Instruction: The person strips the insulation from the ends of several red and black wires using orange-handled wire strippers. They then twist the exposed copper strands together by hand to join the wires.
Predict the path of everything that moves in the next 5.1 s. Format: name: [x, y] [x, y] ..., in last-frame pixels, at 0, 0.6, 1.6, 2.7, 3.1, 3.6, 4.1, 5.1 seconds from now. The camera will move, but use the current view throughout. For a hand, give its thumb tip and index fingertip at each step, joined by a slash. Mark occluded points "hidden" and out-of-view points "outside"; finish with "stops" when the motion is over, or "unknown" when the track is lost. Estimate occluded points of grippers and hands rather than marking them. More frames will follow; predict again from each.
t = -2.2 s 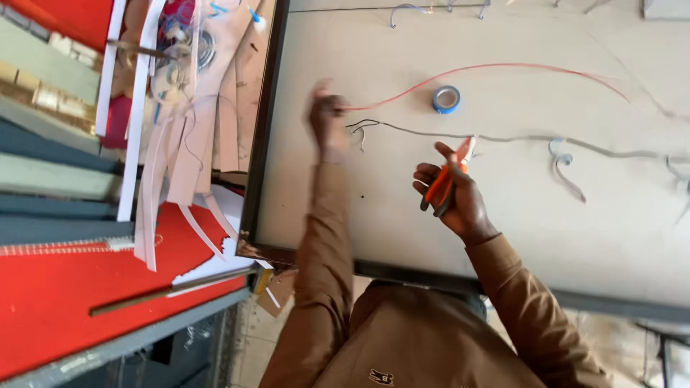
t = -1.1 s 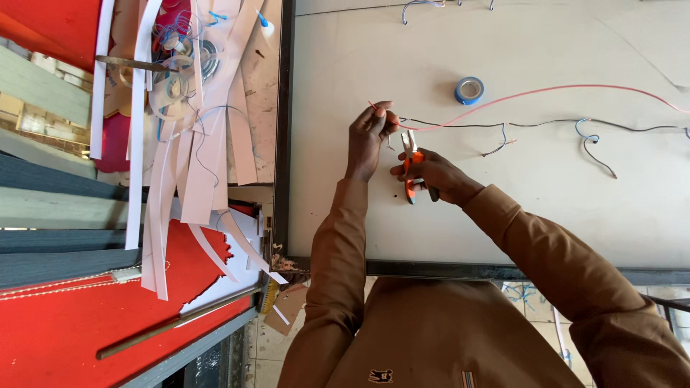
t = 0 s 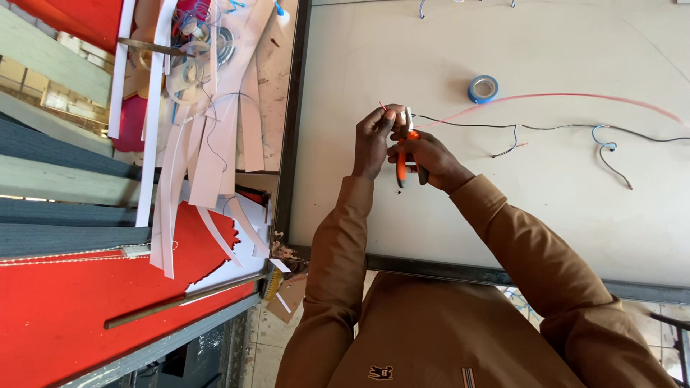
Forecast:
orange-handled pliers: [408, 145] [414, 137] [449, 176] [452, 162] stops
long red wire: [528, 95] [534, 82] [530, 93] [530, 125] [519, 124] [523, 116] [533, 109] [543, 110]
left hand: [394, 111]/[404, 107] [388, 94]/[404, 97] [389, 107]/[398, 106] [371, 155]/[368, 156] [385, 155]/[388, 154] [397, 134]/[403, 122] [399, 122]/[399, 121] [415, 133]/[415, 129]
right hand: [396, 148]/[389, 140] [394, 149]/[396, 137] [441, 188]/[435, 164] [418, 140]/[415, 133] [395, 146]/[391, 143] [410, 126]/[405, 134] [421, 120]/[418, 121] [421, 121]/[421, 124]

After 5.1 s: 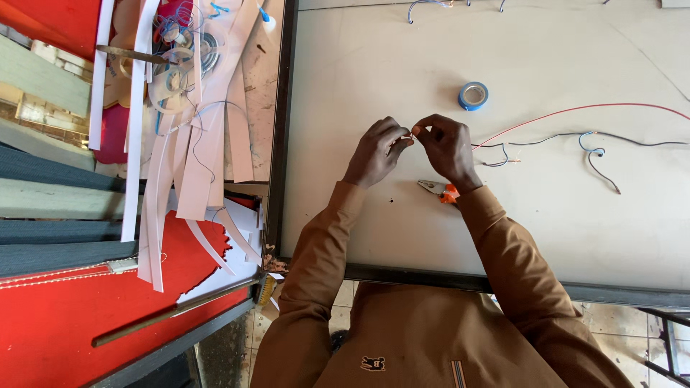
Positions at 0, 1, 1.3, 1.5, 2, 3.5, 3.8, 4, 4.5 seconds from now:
long red wire: [539, 117] [536, 127] [538, 126] [541, 123] [541, 116] [549, 116] [544, 117] [536, 137] [534, 117]
right hand: [416, 128]/[417, 130] [408, 146]/[408, 151] [405, 165]/[406, 149] [407, 149]/[409, 147] [430, 135]/[424, 141] [446, 122]/[443, 121] [418, 145]/[416, 143] [417, 145]/[412, 155] [415, 141]/[416, 142]

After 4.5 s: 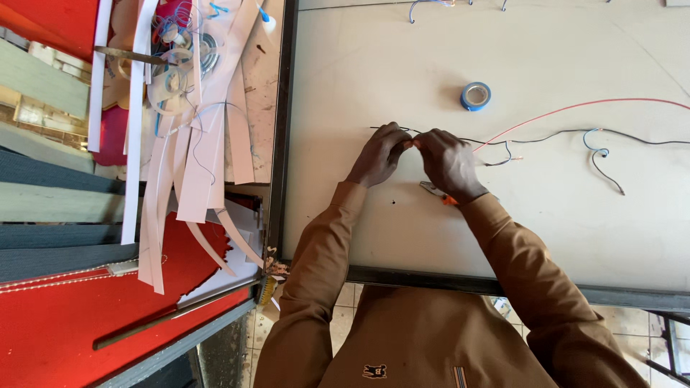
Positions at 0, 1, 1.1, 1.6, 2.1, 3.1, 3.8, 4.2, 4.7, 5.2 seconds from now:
long red wire: [536, 117] [547, 126] [548, 126] [547, 127] [547, 126] [546, 126] [544, 126] [544, 125] [541, 126] [548, 120]
right hand: [416, 142]/[417, 143] [423, 159]/[420, 140] [422, 165]/[417, 136] [431, 141]/[427, 148] [423, 148]/[424, 133] [421, 146]/[417, 140] [418, 146]/[420, 141] [440, 124]/[440, 131] [419, 138]/[420, 138] [418, 156]/[420, 126]

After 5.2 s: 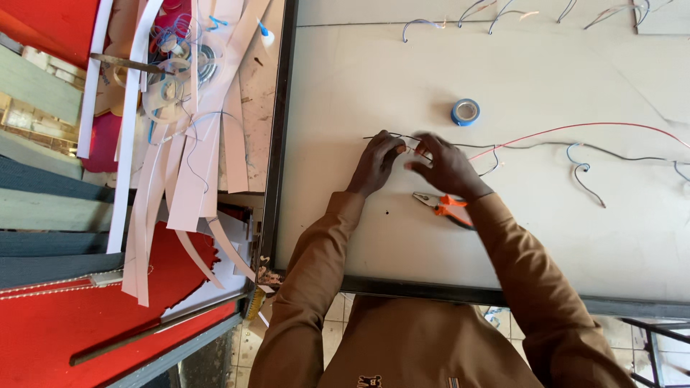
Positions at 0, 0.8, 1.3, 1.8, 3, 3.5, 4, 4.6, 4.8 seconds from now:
long red wire: [534, 134] [529, 142] [531, 139] [539, 139] [534, 140] [531, 140] [536, 139] [535, 149] [536, 139]
right hand: [412, 166]/[414, 137] [428, 138]/[426, 142] [416, 154]/[414, 152] [416, 155]/[413, 147] [413, 151]/[412, 154] [416, 154]/[415, 146] [420, 145]/[416, 157] [411, 152]/[406, 164] [416, 167]/[415, 147]

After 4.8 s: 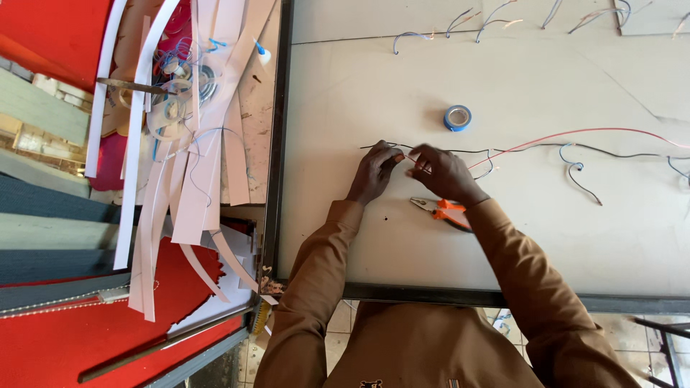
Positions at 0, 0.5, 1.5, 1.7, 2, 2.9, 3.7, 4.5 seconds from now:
orange-handled pliers: [444, 210] [444, 210] [444, 210] [444, 210] [444, 210] [444, 210] [457, 204] [526, 198]
long red wire: [528, 142] [528, 146] [523, 143] [521, 145] [519, 149] [527, 139] [530, 135] [557, 125]
left hand: [402, 156]/[405, 158] [403, 158]/[406, 161] [402, 158]/[405, 161] [401, 159]/[405, 161] [403, 161]/[408, 163] [403, 171]/[405, 172] [410, 167]/[409, 147] [453, 167]/[453, 159]
right hand: [413, 174]/[411, 154] [413, 158]/[412, 164] [412, 164]/[414, 153] [412, 158]/[410, 161] [414, 159]/[410, 165] [412, 171]/[413, 177] [447, 213]/[449, 197] [506, 199]/[497, 187]

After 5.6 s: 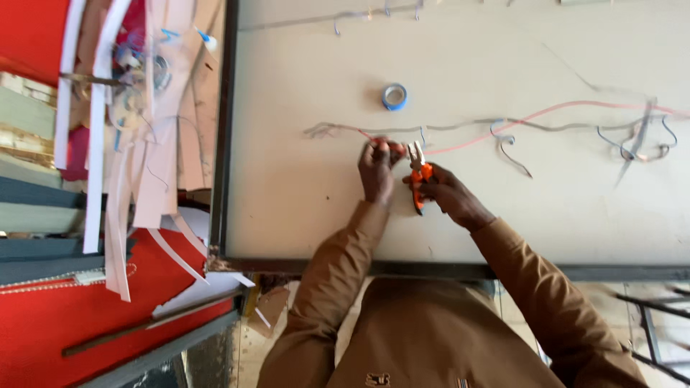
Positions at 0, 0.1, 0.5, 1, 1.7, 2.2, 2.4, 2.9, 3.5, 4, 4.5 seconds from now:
orange-handled pliers: [419, 175] [418, 172] [419, 167] [416, 165] [424, 158] [430, 166] [441, 171] [445, 197] stops
long red wire: [502, 129] [501, 124] [500, 117] [496, 119] [496, 121] [501, 128] [504, 140] [508, 126] [507, 120] [523, 111] [553, 104]
left hand: [382, 141]/[387, 139] [390, 147]/[394, 142] [389, 142]/[394, 139] [377, 137]/[388, 132] [382, 129]/[395, 135] [412, 153]/[413, 154] [420, 158]/[420, 160] [422, 169]/[415, 151] [418, 154]/[415, 156] stops
right hand: [414, 186]/[411, 177] [413, 182]/[411, 176] [412, 175]/[413, 172] [413, 176]/[406, 163] [412, 173]/[411, 156] [430, 181]/[424, 155] [452, 188]/[446, 166] [438, 165]/[439, 152] [422, 154]/[427, 152] [450, 154]/[451, 145] [431, 147]/[435, 145]

